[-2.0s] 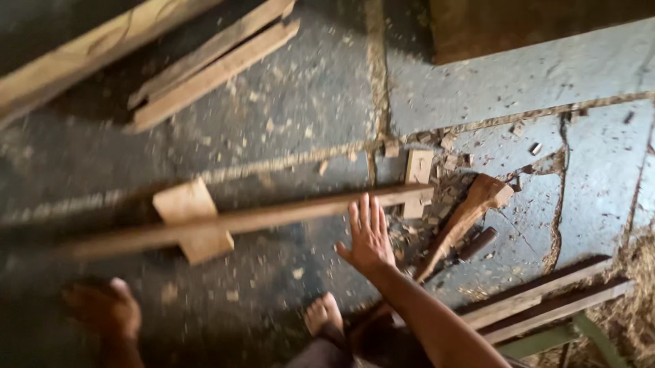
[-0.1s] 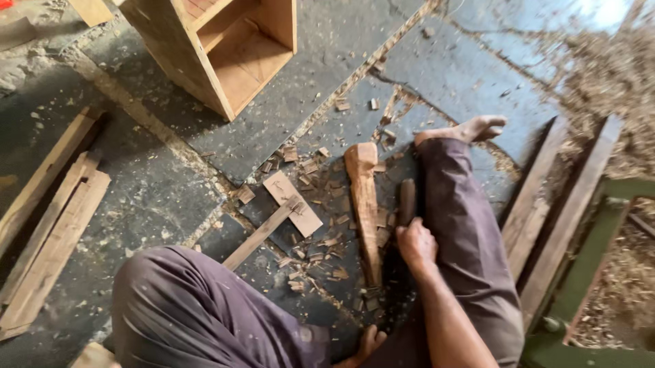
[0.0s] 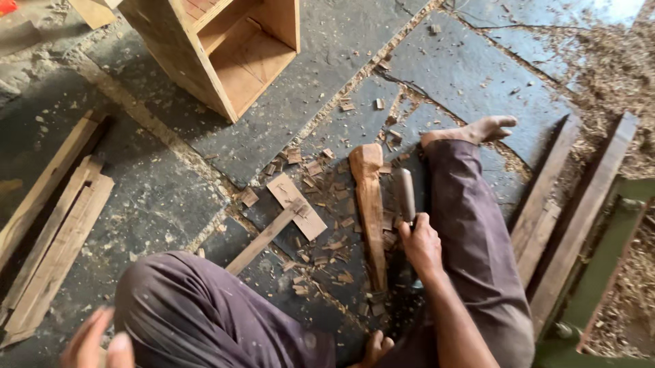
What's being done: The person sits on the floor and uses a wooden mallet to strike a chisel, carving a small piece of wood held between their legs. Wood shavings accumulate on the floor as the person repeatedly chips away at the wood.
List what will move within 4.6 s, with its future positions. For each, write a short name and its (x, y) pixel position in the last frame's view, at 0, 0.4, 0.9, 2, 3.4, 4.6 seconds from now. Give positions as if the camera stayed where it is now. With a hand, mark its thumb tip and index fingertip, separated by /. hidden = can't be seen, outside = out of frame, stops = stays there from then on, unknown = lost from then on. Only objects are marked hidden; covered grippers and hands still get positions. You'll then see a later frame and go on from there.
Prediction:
wooden mallet: (370, 210) (370, 210) (377, 202) (341, 160) (367, 187) (381, 238)
wood-handled chisel: (407, 210) (305, 183) (279, 155) (304, 175) (325, 173) (283, 156)
right hand: (398, 221)/(411, 217) (331, 217)/(330, 209) (369, 236)/(391, 218) (381, 217)/(381, 165) (368, 255)/(386, 199) (374, 278)/(385, 236)

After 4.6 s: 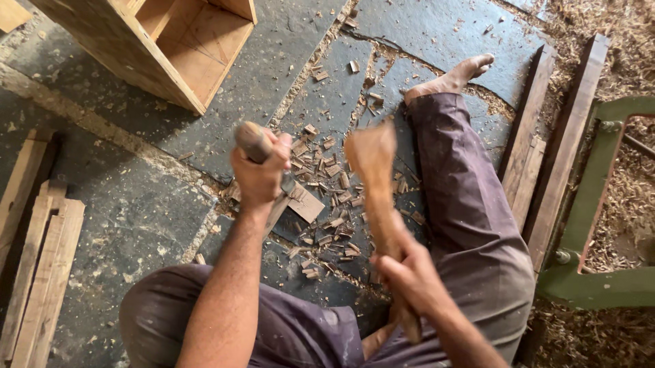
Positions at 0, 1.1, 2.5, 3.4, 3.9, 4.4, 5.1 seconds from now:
wooden mallet: (382, 220) (534, 133) (354, 136) (382, 259) (390, 266) (388, 269) (389, 258)
wood-handled chisel: (261, 153) (264, 153) (294, 163) (274, 157) (260, 160) stops
left hand: (286, 141)/(278, 147) (288, 139)/(283, 146) (315, 159)/(307, 162) (305, 152)/(286, 162) (266, 132)/(255, 136) stops
right hand: (381, 261)/(385, 215) (452, 197)/(487, 158) (389, 208)/(392, 165) (375, 289)/(374, 258) (383, 292)/(382, 266) (382, 294)/(381, 266) (399, 284)/(386, 267)

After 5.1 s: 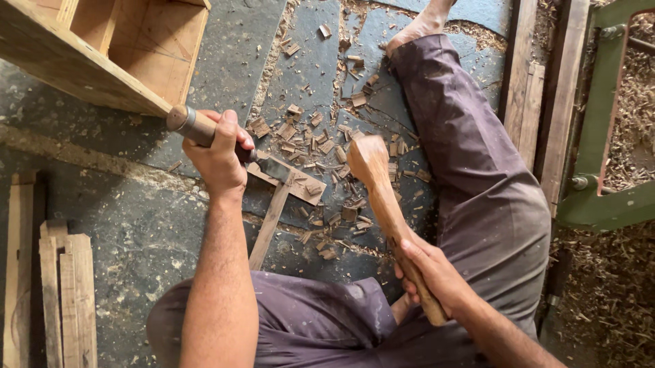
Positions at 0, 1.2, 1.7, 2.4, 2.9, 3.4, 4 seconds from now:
wooden mallet: (390, 218) (263, 129) (260, 132) (328, 76) (290, 130) (260, 132) (301, 139)
wood-handled chisel: (235, 148) (240, 162) (241, 155) (242, 145) hidden hidden (245, 171)
left hand: (230, 114)/(221, 121) (273, 137)/(265, 133) (263, 140)/(257, 134) (251, 126)/(236, 125) (269, 149)/(255, 145) stops
right hand: (403, 242)/(390, 227) (368, 213)/(358, 150) (372, 213)/(360, 155) (430, 192)/(430, 124) (400, 196)/(384, 143) (393, 201)/(376, 147) (381, 196)/(365, 149)

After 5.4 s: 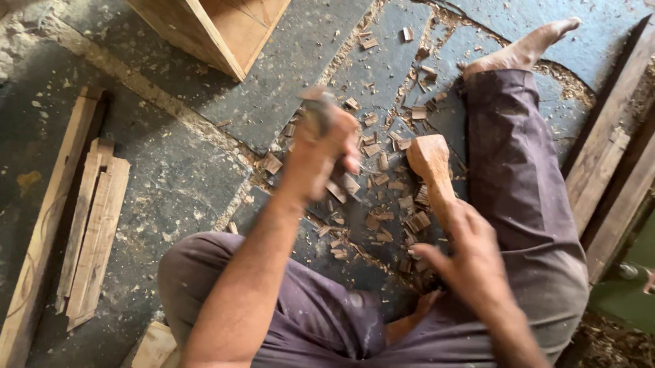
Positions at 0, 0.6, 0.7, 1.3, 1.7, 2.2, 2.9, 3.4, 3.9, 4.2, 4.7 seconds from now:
wooden mallet: (444, 199) (447, 217) (447, 217) (447, 217) (450, 204) (448, 206) (599, 155) (654, 233) (439, 152) (484, 196) (492, 192)
wood-handled chisel: (333, 153) (400, 186) (399, 188) (347, 172) (314, 134) (326, 129) (325, 127) (334, 131) (324, 130) (315, 133) (332, 129)
long narrow wooden strip: hidden (284, 203) (291, 195) (299, 196) (310, 197) (310, 197) (310, 197) (310, 197) (310, 197) (310, 197) hidden
left hand: (345, 121)/(342, 131) (308, 182)/(296, 176) (310, 188)/(293, 174) (365, 149)/(361, 150) (346, 122)/(331, 125) (360, 128)/(342, 131) (356, 120)/(340, 122) (362, 127)/(347, 126) (349, 120)/(336, 120) (337, 104)/(324, 117) (363, 124)/(348, 126)
right hand: (419, 252)/(447, 202) (389, 229)/(392, 223) (391, 227)/(393, 221) (370, 223)/(376, 198) (439, 237)/(468, 202) (440, 232)/(454, 206) (518, 202)/(536, 181) (572, 165)/(641, 105) (443, 223)/(470, 159) (461, 265)/(489, 210) (467, 261)/(483, 230)

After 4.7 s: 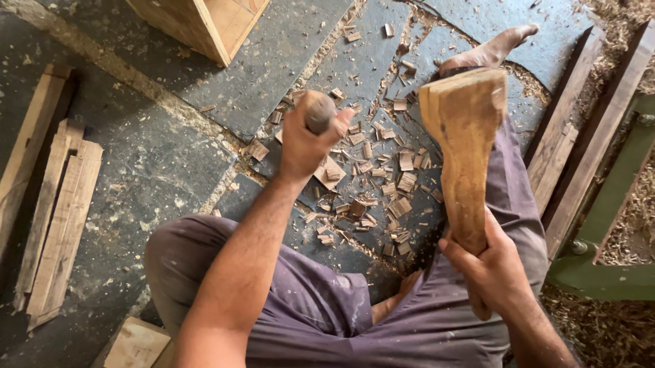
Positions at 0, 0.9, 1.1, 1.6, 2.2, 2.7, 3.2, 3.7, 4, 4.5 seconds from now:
wooden mallet: (465, 179) (399, 122) (448, 151) (474, 167) (433, 111) (466, 151) (499, 156) (597, 205) (537, 113) (441, 177)
wood-handled chisel: (317, 120) (318, 137) (325, 121) (318, 117) (340, 94) (334, 98) (345, 107) (340, 99) (354, 105) (287, 99)
left hand: (349, 115)/(333, 117) (341, 131)/(330, 122) (346, 118)/(336, 116) (343, 110)/(328, 113) (357, 97)/(353, 92) (360, 92)/(347, 82) (370, 100)/(359, 97) (370, 96)/(358, 92) (377, 104)/(363, 101) (325, 84)/(311, 84)
right hand: (445, 242)/(456, 214) (418, 178)/(434, 120) (431, 205)/(462, 155) (448, 222)/(462, 199) (419, 155)/(434, 90) (449, 216)/(482, 154) (472, 218)/(498, 180) (496, 159)/(530, 112) (427, 159)/(438, 98) (432, 236)/(450, 178)

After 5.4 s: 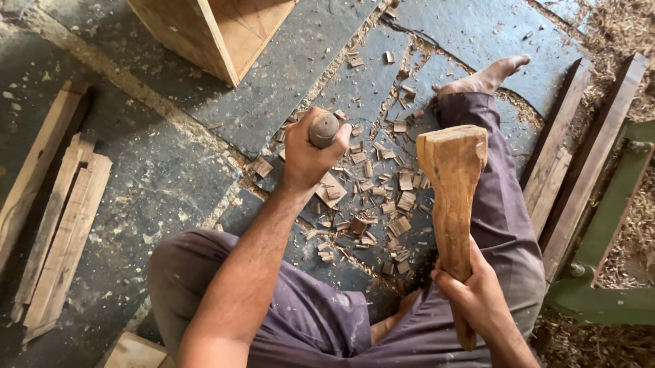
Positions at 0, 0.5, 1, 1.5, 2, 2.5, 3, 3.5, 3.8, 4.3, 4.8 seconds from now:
wooden mallet: (452, 220) (457, 211) (575, 192) (425, 190) (455, 192) (590, 204) (430, 209) (447, 229) stops
wood-handled chisel: (321, 135) (312, 128) (321, 145) (280, 133) (315, 131) (332, 154) (271, 124) (371, 204) (376, 206) (381, 203) (348, 188)
long narrow wooden strip: (298, 205) (298, 205) (298, 205) (298, 205) (298, 205) (298, 205) (298, 205) (288, 202) (278, 198) (278, 192) (288, 205)
left hand: (345, 130)/(334, 136) (340, 127)/(328, 134) (344, 142)/(333, 142) (299, 107)/(289, 121) (340, 126)/(331, 128) (357, 151)/(345, 147) (285, 98)/(278, 106) (313, 178)/(304, 166) (284, 199)/(265, 185) (283, 195)/(267, 181) (354, 161)/(346, 169)
right hand: (437, 273)/(448, 231) (437, 264)/(446, 230) (435, 181)/(452, 140) (415, 246)/(443, 186) (433, 249)/(456, 206) (464, 192)/(481, 150) (439, 239)/(445, 203) (365, 244)/(358, 238) (373, 237)/(368, 235) (376, 234)/(372, 234) (347, 231)/(353, 209)

